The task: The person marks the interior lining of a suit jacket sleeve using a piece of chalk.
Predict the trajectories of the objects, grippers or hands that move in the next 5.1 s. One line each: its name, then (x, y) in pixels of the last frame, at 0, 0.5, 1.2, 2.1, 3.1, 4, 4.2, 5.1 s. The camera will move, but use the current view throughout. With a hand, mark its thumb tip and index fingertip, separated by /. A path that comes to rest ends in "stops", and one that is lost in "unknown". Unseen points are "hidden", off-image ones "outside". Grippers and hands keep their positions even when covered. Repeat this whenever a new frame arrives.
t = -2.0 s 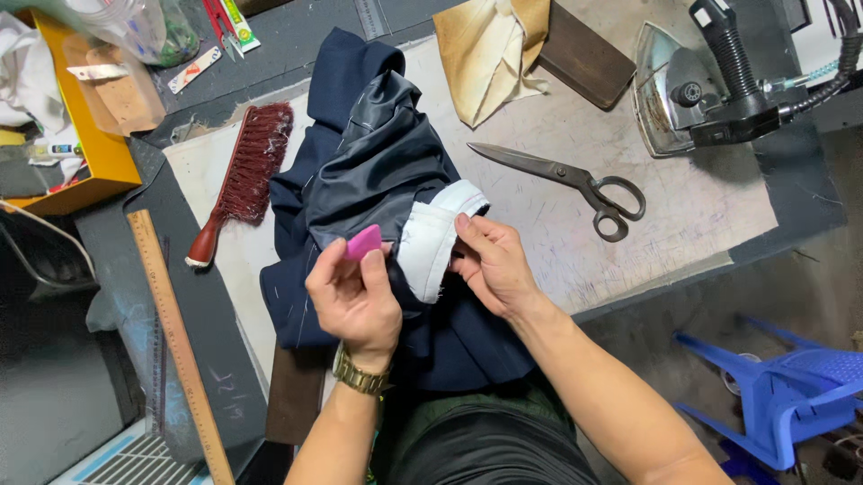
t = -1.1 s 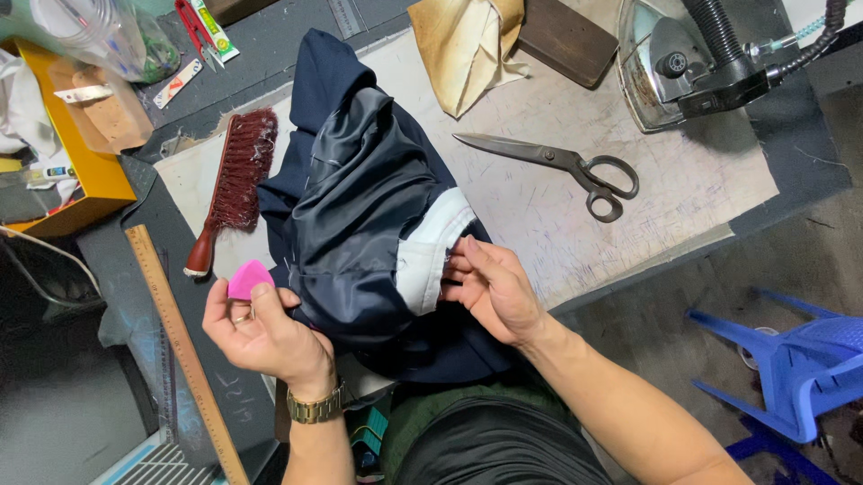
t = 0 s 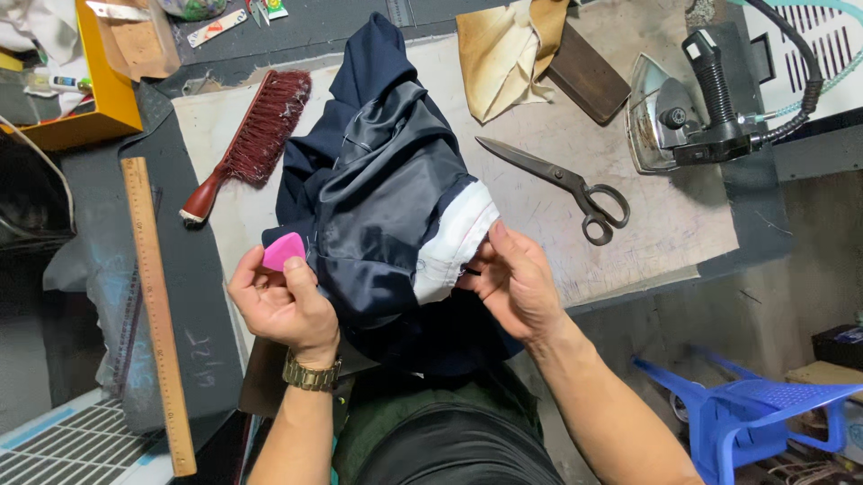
navy suit jacket: (384, 202) (384, 204) (393, 190) (398, 174) stops
pink tailor's chalk: (283, 252) (351, 265) (395, 258) (453, 240) (461, 239) (464, 243) (463, 244) (455, 248)
left hand: (287, 259)/(254, 251) (357, 273)/(321, 263) (403, 269)/(375, 258) (445, 249)/(444, 238) (451, 253)/(454, 238) (455, 258)/(457, 240) (452, 259)/(457, 242) (447, 262)/(447, 247)
right hand: (494, 226)/(469, 235) (487, 219)/(463, 222) (487, 217)/(469, 211) (453, 252)/(454, 221) (457, 250)/(456, 223) (453, 253)/(454, 230) stops

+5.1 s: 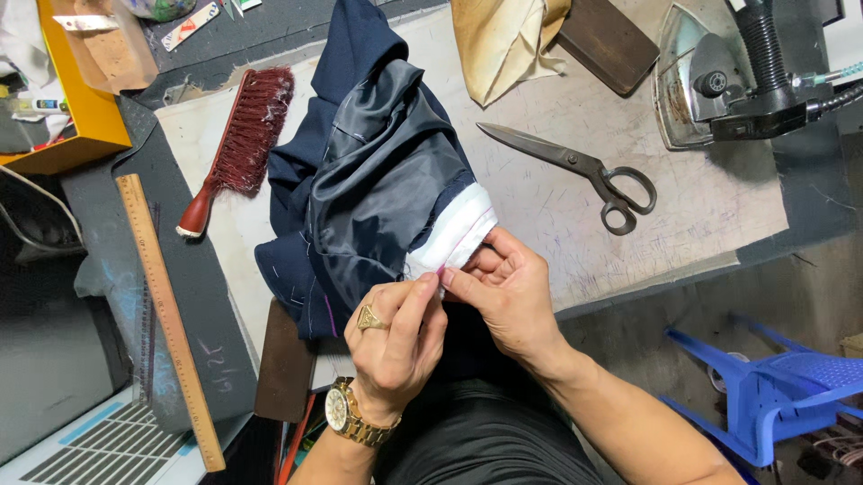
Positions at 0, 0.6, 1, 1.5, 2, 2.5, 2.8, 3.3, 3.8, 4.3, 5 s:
pink tailor's chalk: (440, 275) (438, 274) (422, 285) (434, 280) (433, 278) (421, 285) (429, 279) (432, 279) (411, 293) (425, 282) (403, 297)
left hand: (433, 290)/(429, 277) (432, 286)/(427, 277) (420, 293)/(408, 292) (428, 294)/(422, 284) (426, 291)/(420, 284) (420, 292)/(405, 287) (426, 290)/(415, 285) (427, 290)/(418, 283) (410, 301)/(394, 299) (420, 294)/(411, 288) (405, 303)/(389, 299)
right hand: (441, 273)/(449, 235) (439, 277)/(446, 242) (443, 277)/(450, 233) (439, 277)/(452, 238) (439, 277)/(452, 241) (439, 281)/(459, 239) (436, 284)/(458, 242) (436, 287)/(455, 240) (441, 279)/(459, 240) (433, 283)/(455, 234) (448, 268)/(467, 223)

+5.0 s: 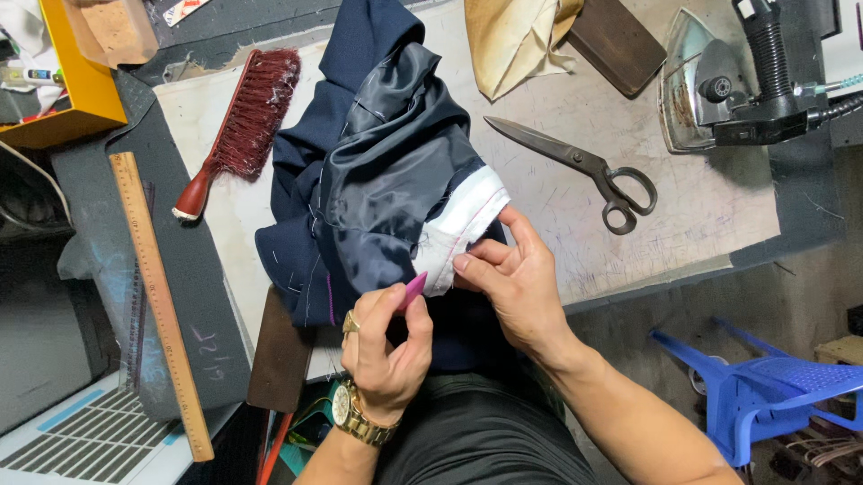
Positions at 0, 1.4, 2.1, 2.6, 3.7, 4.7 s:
pink tailor's chalk: (414, 287) (409, 285) (433, 274) (416, 289) (412, 293) (307, 258)
left hand: (416, 293)/(401, 288) (414, 288)/(396, 283) (429, 283)/(428, 280) (414, 292)/(407, 288) (411, 301)/(396, 299) (316, 263)/(282, 254)
right hand: (458, 261)/(477, 216) (454, 266)/(487, 229) (445, 273)/(485, 230) (450, 263)/(488, 221) (456, 247)/(492, 207) (473, 261)/(455, 271)

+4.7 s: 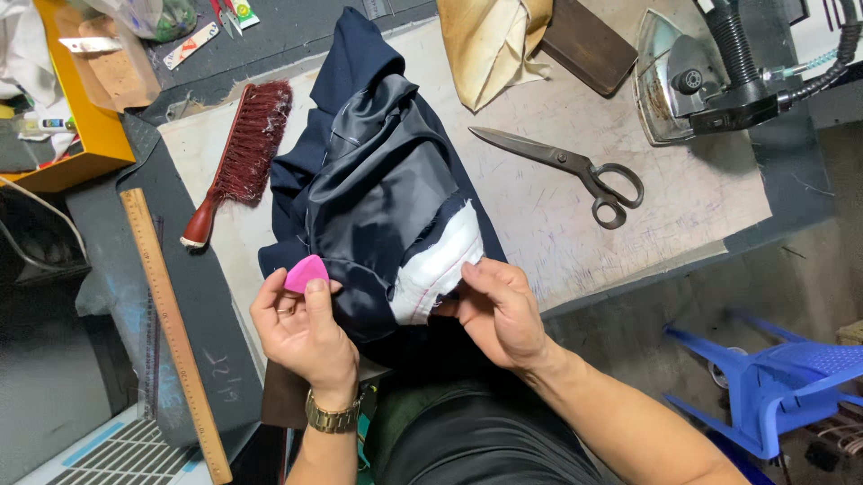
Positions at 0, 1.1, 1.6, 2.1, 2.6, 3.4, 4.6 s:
navy suit jacket: (382, 199) (375, 222) (375, 224) (357, 230) (352, 240) (370, 245) (383, 222)
pink tailor's chalk: (306, 275) (289, 309) (281, 305) (298, 339) (348, 368) (401, 365) (335, 338)
left hand: (315, 279)/(282, 273) (294, 314)/(271, 310) (293, 311)/(264, 307) (305, 350)/(275, 336) (355, 381)/(319, 363) (390, 385)/(387, 367) (337, 348)/(313, 326)
right hand: (464, 264)/(447, 275) (481, 258)/(449, 240) (478, 250)/(458, 208) (473, 330)/(441, 284) (446, 363)/(424, 298) (437, 393)/(416, 322) (515, 294)/(465, 256)

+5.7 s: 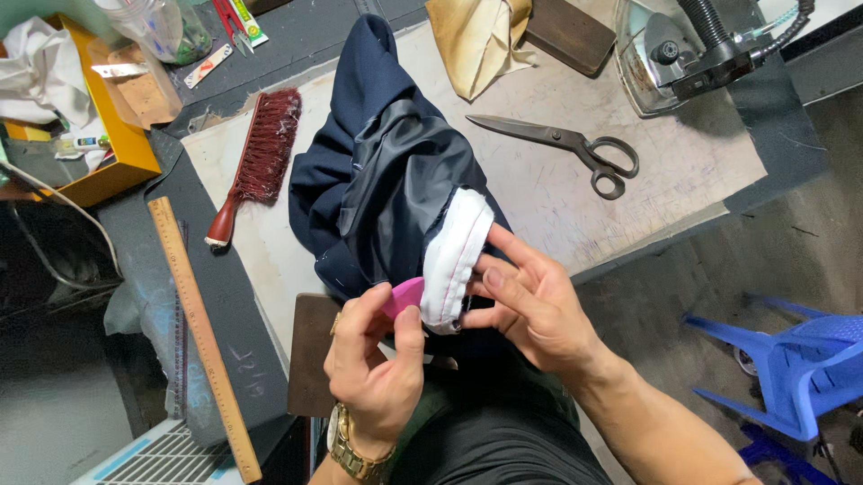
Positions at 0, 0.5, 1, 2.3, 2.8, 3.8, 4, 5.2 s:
pink tailor's chalk: (405, 296) (437, 279) (437, 280) (431, 293) (415, 316) (415, 322) (409, 316) (421, 314)
left hand: (409, 308)/(382, 286) (432, 304)/(422, 282) (433, 306)/(424, 281) (425, 313)/(415, 295) (419, 321)/(399, 316) (417, 324)/(397, 319) (412, 323)/(387, 321) (423, 322)/(404, 317)
right hand: (486, 274)/(470, 223) (480, 302)/(456, 245) (478, 315)/(459, 254) (481, 319)/(463, 259) (486, 308)/(465, 247) (490, 305)/(471, 245) (489, 303)/(471, 242) (498, 297)/(476, 242)

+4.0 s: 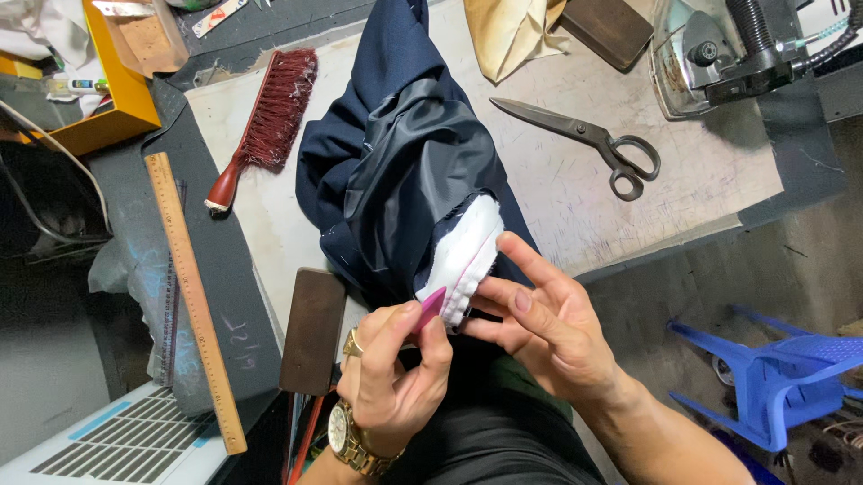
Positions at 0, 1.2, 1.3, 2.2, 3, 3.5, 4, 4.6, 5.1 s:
pink tailor's chalk: (430, 306) (442, 305) (430, 307) (458, 295) (458, 300) (466, 299) (440, 319) (463, 301) (453, 320)
left hand: (431, 313)/(409, 310) (442, 313)/(426, 307) (434, 316)/(410, 308) (450, 311)/(443, 298) (452, 311)/(440, 303) (455, 316)/(451, 300) (440, 322)/(422, 320) (454, 314)/(445, 306) (446, 326)/(434, 322)
right hand: (515, 300)/(497, 234) (524, 294)/(502, 235) (527, 287)/(508, 230) (524, 317)/(501, 246) (519, 304)/(502, 246) (515, 315)/(502, 252) (523, 307)/(505, 246) (521, 312)/(505, 247) (525, 302)/(506, 244)

